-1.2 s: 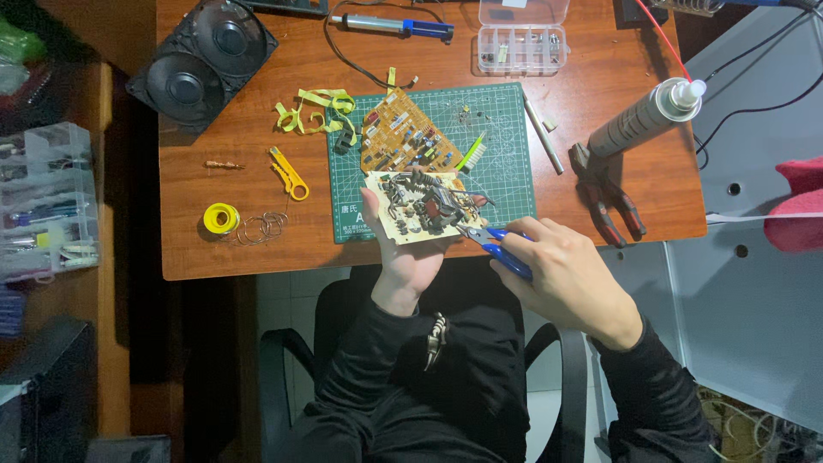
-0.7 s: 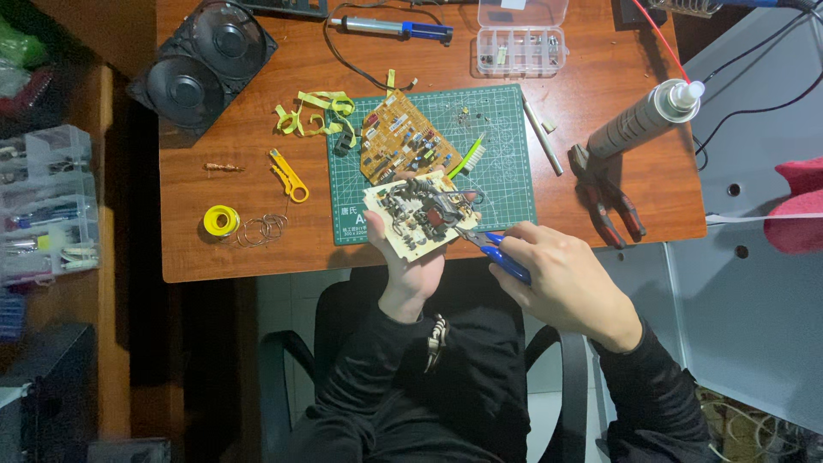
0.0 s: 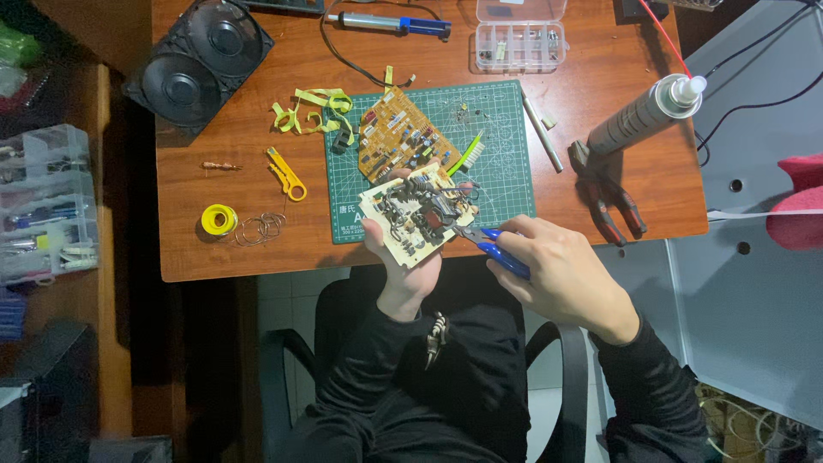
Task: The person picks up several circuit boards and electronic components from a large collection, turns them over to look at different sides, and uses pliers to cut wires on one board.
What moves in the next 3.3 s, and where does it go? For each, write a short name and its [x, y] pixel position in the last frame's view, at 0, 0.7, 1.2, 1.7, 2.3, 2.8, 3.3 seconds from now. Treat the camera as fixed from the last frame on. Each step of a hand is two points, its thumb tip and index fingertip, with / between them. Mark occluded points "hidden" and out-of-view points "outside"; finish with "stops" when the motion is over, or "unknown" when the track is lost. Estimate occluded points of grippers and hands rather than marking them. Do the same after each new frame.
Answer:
left hand: [356, 221]/[407, 173] [355, 193]/[418, 169] [369, 181]/[431, 170] [364, 176]/[428, 164] [374, 171]/[436, 165] [373, 173]/[434, 164] [373, 176]/[438, 172]

